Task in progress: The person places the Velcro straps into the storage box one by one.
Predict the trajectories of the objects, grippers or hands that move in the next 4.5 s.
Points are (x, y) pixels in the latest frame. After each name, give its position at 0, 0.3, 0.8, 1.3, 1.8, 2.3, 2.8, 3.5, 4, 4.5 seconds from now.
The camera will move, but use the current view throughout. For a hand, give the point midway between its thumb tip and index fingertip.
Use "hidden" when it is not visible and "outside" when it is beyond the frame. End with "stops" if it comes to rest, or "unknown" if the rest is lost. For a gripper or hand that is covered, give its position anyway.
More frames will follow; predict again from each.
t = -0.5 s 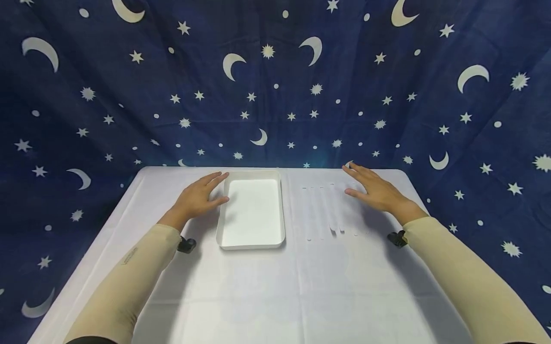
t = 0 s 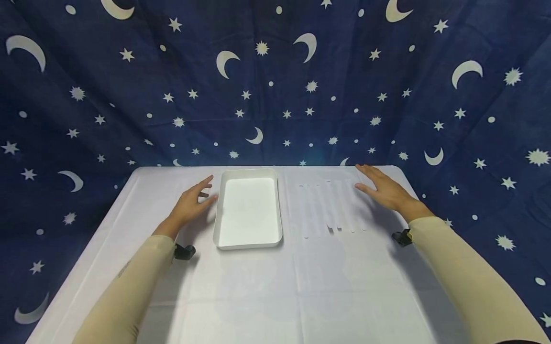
left hand: (215, 186) (215, 191) (216, 196) (220, 197) (219, 198) stops
right hand: (360, 175) (363, 174) (363, 181) (362, 190) (361, 197) (358, 201) (357, 201) (358, 202) (361, 205) (365, 212)

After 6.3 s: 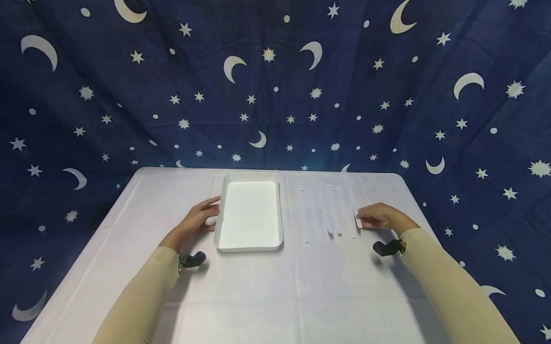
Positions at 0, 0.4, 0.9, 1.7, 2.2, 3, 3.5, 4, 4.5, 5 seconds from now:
white Velcro strap: (354, 206) (354, 199) (352, 189) (340, 181) (326, 185) (299, 190) (283, 196) (269, 203) (256, 205) (242, 208)
right hand: (359, 217) (359, 210) (360, 201) (346, 190) (332, 192) (304, 198) (288, 205) (273, 211) (257, 213) (242, 217)

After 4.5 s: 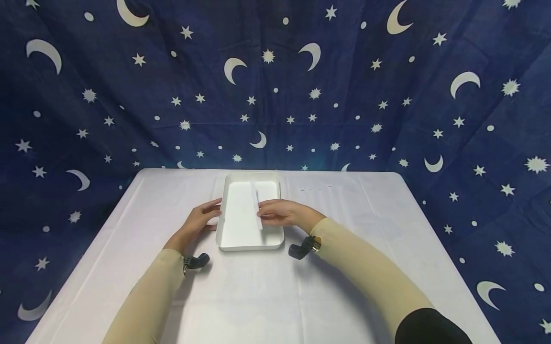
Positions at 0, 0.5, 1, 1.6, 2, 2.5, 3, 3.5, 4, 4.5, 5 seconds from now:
white Velcro strap: (257, 204) (243, 208) (237, 211) (232, 211) (231, 211) stops
right hand: (257, 213) (243, 217) (236, 219) (230, 221) (230, 223) (230, 223) (254, 204) (327, 195) (353, 211) (354, 218) (353, 222)

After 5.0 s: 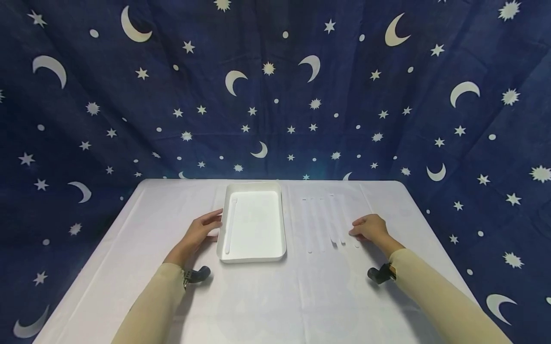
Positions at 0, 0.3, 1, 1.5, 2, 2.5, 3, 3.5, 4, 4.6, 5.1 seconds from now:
white Velcro strap: (348, 220) (348, 220) (348, 220) (347, 219) (347, 217) (346, 206) (348, 200) (345, 199) (329, 199) (312, 204) (294, 211)
right hand: (355, 231) (356, 232) (355, 232) (353, 230) (351, 228) (351, 218) (355, 212) (351, 210) (334, 211) (316, 214) (298, 219)

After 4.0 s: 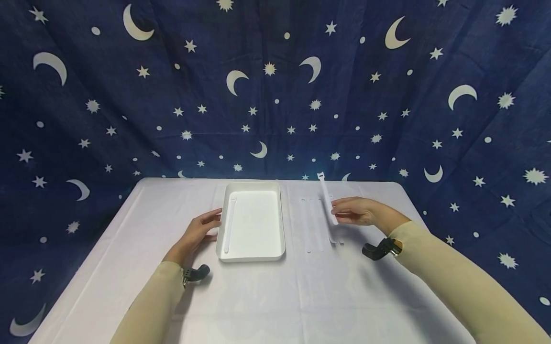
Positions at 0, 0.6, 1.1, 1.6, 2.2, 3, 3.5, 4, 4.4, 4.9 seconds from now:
white Velcro strap: (328, 199) (312, 204) (294, 211) (278, 216) (259, 214) (243, 219) (242, 220) (240, 221) (239, 225) (238, 225)
right hand: (333, 211) (316, 214) (298, 219) (281, 223) (261, 223) (245, 227) (243, 229) (241, 231) (241, 232) (245, 229)

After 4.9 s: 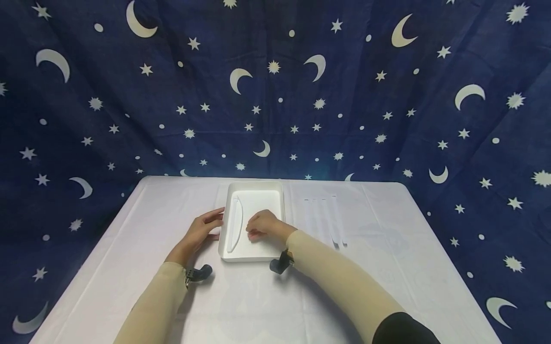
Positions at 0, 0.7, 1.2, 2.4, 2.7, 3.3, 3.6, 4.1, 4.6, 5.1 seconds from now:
right hand: (248, 229) (287, 204) (322, 206) (345, 229) (346, 231) (345, 232) (345, 232) (346, 232) (347, 230) (344, 226)

